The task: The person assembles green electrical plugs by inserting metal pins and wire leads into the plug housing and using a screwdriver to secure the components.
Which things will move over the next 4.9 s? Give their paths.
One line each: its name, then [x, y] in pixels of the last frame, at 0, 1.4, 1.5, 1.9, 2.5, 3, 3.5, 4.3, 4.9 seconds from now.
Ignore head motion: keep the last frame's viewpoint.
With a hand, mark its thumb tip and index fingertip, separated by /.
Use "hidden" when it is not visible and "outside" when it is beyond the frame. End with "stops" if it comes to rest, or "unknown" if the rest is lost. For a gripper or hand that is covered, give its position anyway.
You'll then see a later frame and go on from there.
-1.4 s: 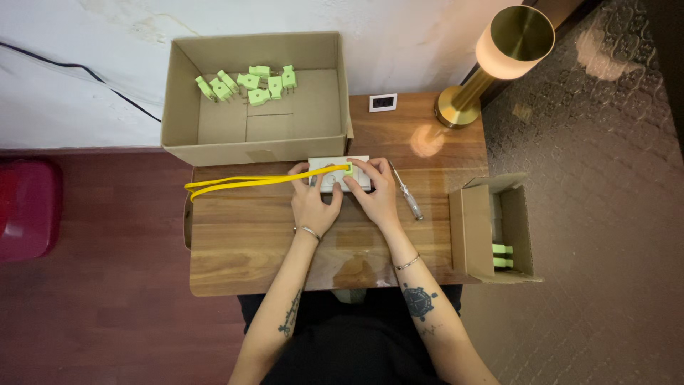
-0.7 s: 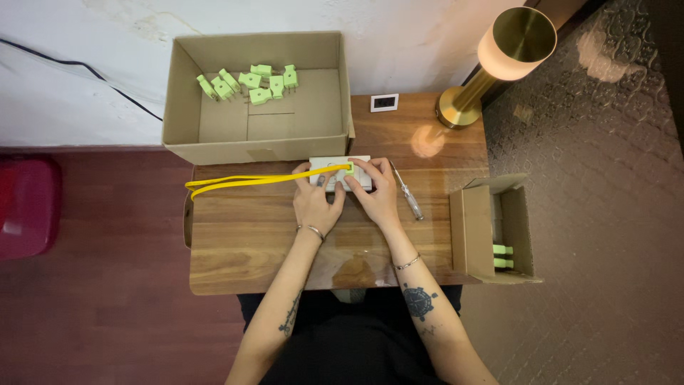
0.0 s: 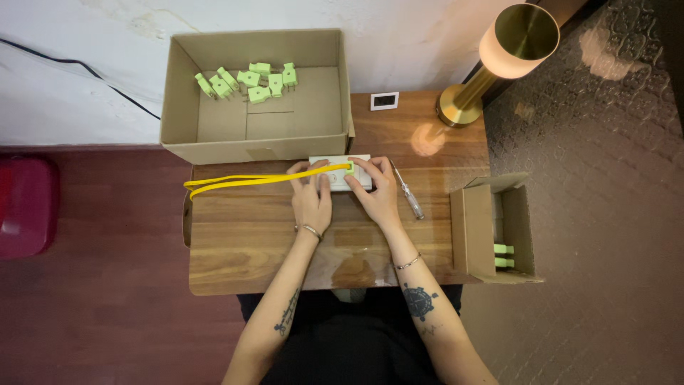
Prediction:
left hand: [324, 176]/[326, 163] [333, 176]/[321, 158] [333, 175]/[321, 158] [334, 176]/[322, 159] [335, 176]/[322, 159] [336, 177]/[324, 160] [341, 178]/[326, 160] [346, 184]/[333, 159] [345, 187]/[333, 159]

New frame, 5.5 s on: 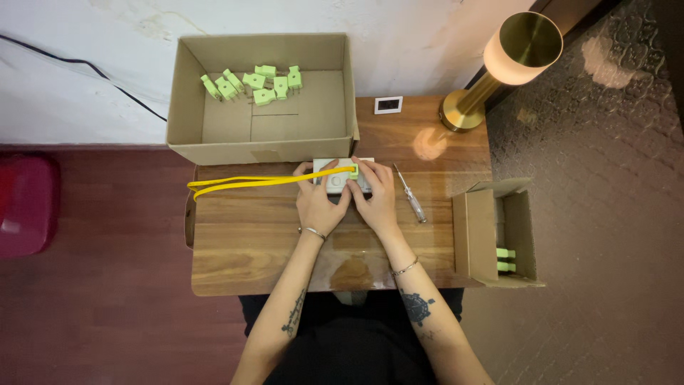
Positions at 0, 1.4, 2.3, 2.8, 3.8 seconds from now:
green plug body with metal prongs: [354, 172] [355, 173] [359, 174] [369, 189] [376, 217]
green plug cover: hidden hidden hidden [369, 189] [376, 216]
yellow electrical cable: [265, 183] [265, 183] [267, 187] [267, 199] [268, 209]
left hand: [349, 189]/[337, 161] [351, 188]/[338, 162] [352, 187]/[338, 161] [343, 200]/[335, 183] [370, 224]/[373, 212]
right hand: [348, 181]/[353, 159] [350, 180]/[355, 164] [354, 179]/[358, 163] [363, 196]/[370, 179] [389, 220]/[388, 204]

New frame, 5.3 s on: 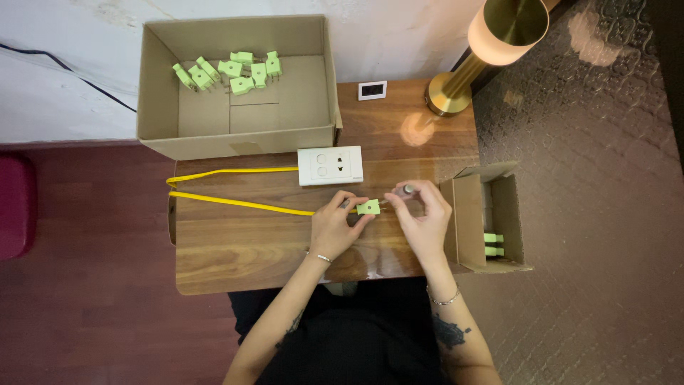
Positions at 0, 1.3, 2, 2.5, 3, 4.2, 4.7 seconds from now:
clear-handled screwdriver: [404, 192] [383, 194] [388, 200] [385, 201] [382, 200] [374, 200] [375, 198]
right hand: [385, 193]/[399, 192] [368, 195]/[383, 194] [387, 202]/[373, 190] [381, 205]/[379, 199] [370, 207]/[375, 196] [368, 208]/[366, 184] [377, 198]/[360, 187]

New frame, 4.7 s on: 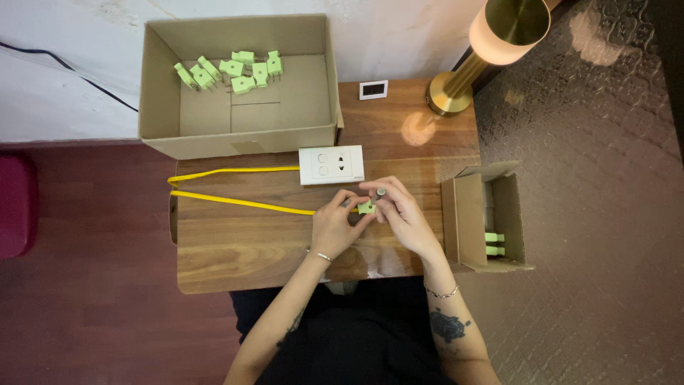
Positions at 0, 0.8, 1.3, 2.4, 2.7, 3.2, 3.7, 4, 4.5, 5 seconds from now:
right hand: [379, 197]/[362, 186] [380, 196]/[364, 182] [374, 202]/[370, 195] [378, 204]/[375, 178] [371, 208]/[376, 198] [377, 206]/[374, 179] [383, 197]/[373, 189] [376, 203]/[374, 174] [377, 200]/[371, 193] [368, 208]/[374, 196]

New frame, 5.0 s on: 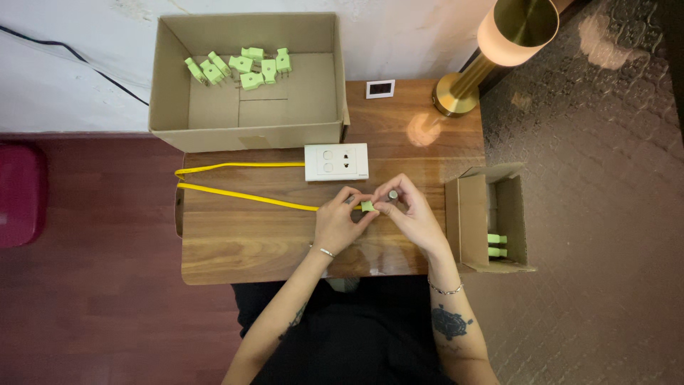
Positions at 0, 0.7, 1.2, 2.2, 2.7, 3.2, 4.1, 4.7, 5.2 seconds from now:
clear-handled screwdriver: [389, 197] [389, 196] [386, 195] [383, 194] [384, 200] [383, 199] [388, 194] [403, 172] [405, 171]
right hand: [372, 204]/[378, 193] [373, 207]/[375, 180] [386, 198]/[372, 188] [387, 197]/[375, 177] [378, 207]/[375, 201] [369, 214]/[375, 189] [384, 198]/[382, 185] [407, 183]/[411, 181] [406, 196]/[403, 185]

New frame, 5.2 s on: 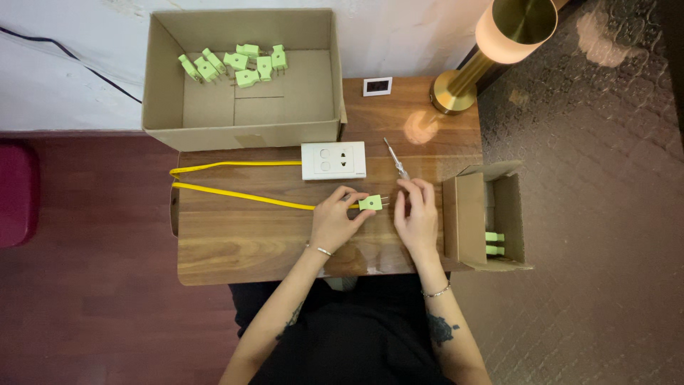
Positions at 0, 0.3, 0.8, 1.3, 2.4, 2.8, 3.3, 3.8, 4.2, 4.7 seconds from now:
green plug body with metal prongs: [371, 203] [370, 203] [367, 216] stops
green plug cover: [371, 202] [370, 202] [367, 215] [363, 212] [363, 213] [380, 193] [377, 194] [375, 194] [379, 192] [381, 188]
left hand: [373, 213]/[367, 198] [370, 217]/[367, 199] [364, 229]/[363, 211] [360, 226]/[361, 208] [345, 219]/[347, 215] stops
right hand: [403, 194]/[400, 183] [393, 200]/[388, 189] [392, 202]/[384, 195] [372, 217]/[371, 206] [368, 222]/[367, 206] [383, 201]/[387, 186] [385, 201]/[379, 188] [384, 202]/[377, 194] [385, 200]/[381, 194] [391, 199]/[384, 190]

